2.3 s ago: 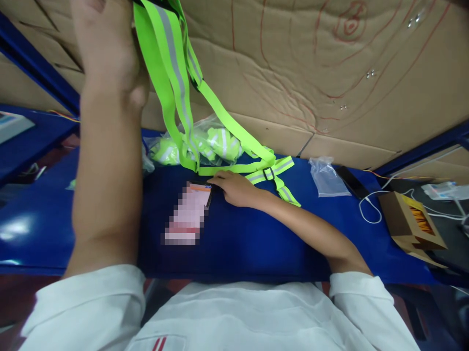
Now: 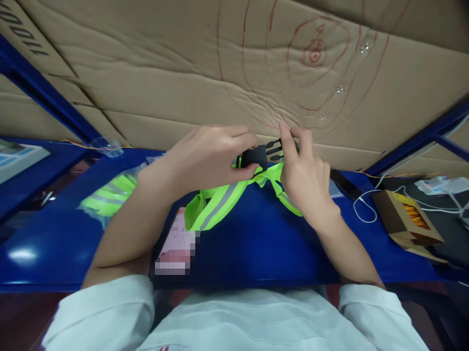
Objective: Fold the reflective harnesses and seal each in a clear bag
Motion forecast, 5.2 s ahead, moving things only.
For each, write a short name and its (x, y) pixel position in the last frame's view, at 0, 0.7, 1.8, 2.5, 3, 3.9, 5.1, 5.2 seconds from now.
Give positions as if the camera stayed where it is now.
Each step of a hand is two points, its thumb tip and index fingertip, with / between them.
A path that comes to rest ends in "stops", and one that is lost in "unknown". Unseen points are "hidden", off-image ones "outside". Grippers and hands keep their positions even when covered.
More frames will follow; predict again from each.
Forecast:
neon green reflective harness with black buckle: (245, 180) (247, 183) (261, 190) (260, 173) (260, 190) (272, 151) (283, 162) (285, 160)
left hand: (254, 163)/(252, 153) (262, 163)/(260, 155) (271, 177)/(257, 173) (273, 134)/(255, 148) (277, 133)/(275, 133) (263, 121)/(258, 119) (272, 136)/(270, 119) (271, 134)/(271, 119)
right hand: (295, 158)/(281, 124) (295, 159)/(279, 125) (295, 188)/(295, 171) (296, 136)/(279, 132) (277, 170)/(269, 155) (322, 142)/(295, 93) (267, 162)/(275, 151) (268, 161)/(277, 153)

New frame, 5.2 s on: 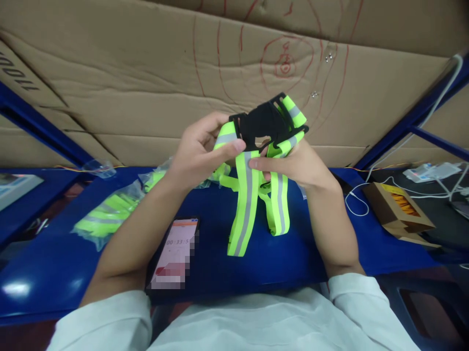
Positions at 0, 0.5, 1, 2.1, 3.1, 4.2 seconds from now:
neon green reflective harness with black buckle: (261, 166) (263, 164) (265, 158) (253, 160) (248, 161) (253, 180)
left hand: (243, 143)/(244, 130) (255, 148)/(241, 149) (248, 130)/(259, 142) (251, 139)/(249, 131) (262, 155)/(260, 137) (268, 192)/(265, 190)
right hand: (244, 169)/(255, 159) (250, 142)/(262, 150) (253, 130)/(263, 143) (264, 123)/(253, 144) (257, 129)/(245, 150) (259, 181)/(249, 160)

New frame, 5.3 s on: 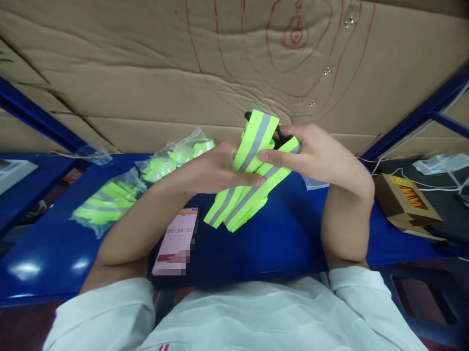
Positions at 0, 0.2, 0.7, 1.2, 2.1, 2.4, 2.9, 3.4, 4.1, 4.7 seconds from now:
neon green reflective harness with black buckle: (251, 168) (250, 164) (256, 161) (250, 161) (264, 147) (263, 148) (255, 152) (248, 158) (258, 152) (260, 149)
left hand: (268, 181)/(268, 171) (266, 173)/(268, 153) (262, 189)/(272, 168) (259, 178)/(262, 162) (269, 178)/(273, 156) (262, 182)/(270, 165) (257, 177)/(266, 162) (260, 177)/(258, 167) (260, 179)/(266, 165) (265, 175)/(270, 157)
right hand: (255, 154)/(282, 159) (249, 148)/(277, 154) (261, 135)/(257, 126) (254, 129)/(253, 122) (273, 111)/(270, 127) (270, 115)/(263, 128) (258, 118)/(248, 131) (238, 173)/(233, 126) (262, 126)/(258, 140) (265, 110)/(262, 125)

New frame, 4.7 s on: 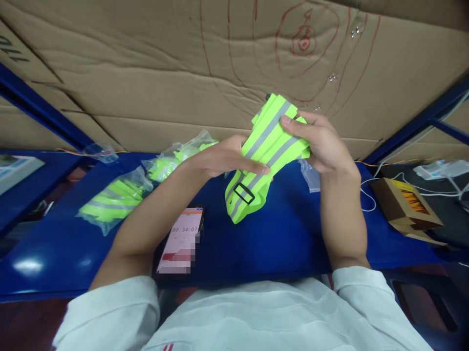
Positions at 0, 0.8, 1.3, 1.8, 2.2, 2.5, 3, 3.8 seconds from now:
neon green reflective harness with black buckle: (268, 151) (259, 156) (253, 170) (260, 167) (266, 160) (269, 157) (287, 137) (286, 144)
left hand: (273, 176)/(276, 159) (275, 166)/(271, 156) (271, 171)/(263, 164) (276, 168)/(276, 155) (282, 173)/(279, 157) (277, 168)/(282, 160) (268, 148)/(270, 148) (263, 125)/(265, 128)
right hand: (276, 114)/(270, 127) (267, 124)/(261, 119) (248, 154)/(257, 152) (253, 136)/(267, 145) (271, 126)/(265, 131) (276, 114)/(271, 124) (311, 91)/(292, 104) (309, 102)/(291, 108)

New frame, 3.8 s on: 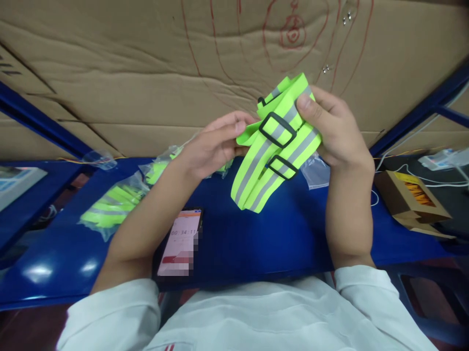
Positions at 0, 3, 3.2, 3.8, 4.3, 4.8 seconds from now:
neon green reflective harness with black buckle: (277, 141) (278, 138) (288, 137) (279, 139) (277, 141) (295, 133)
left hand: (250, 123)/(255, 127) (270, 161)/(260, 160) (266, 152)/(259, 151) (268, 160)/(264, 148) (262, 158)/(259, 154) unknown
right hand: (295, 97)/(280, 104) (307, 73)/(280, 77) (316, 73)/(291, 79) (293, 96)/(287, 99) (296, 98)/(286, 104) (325, 81)/(309, 90)

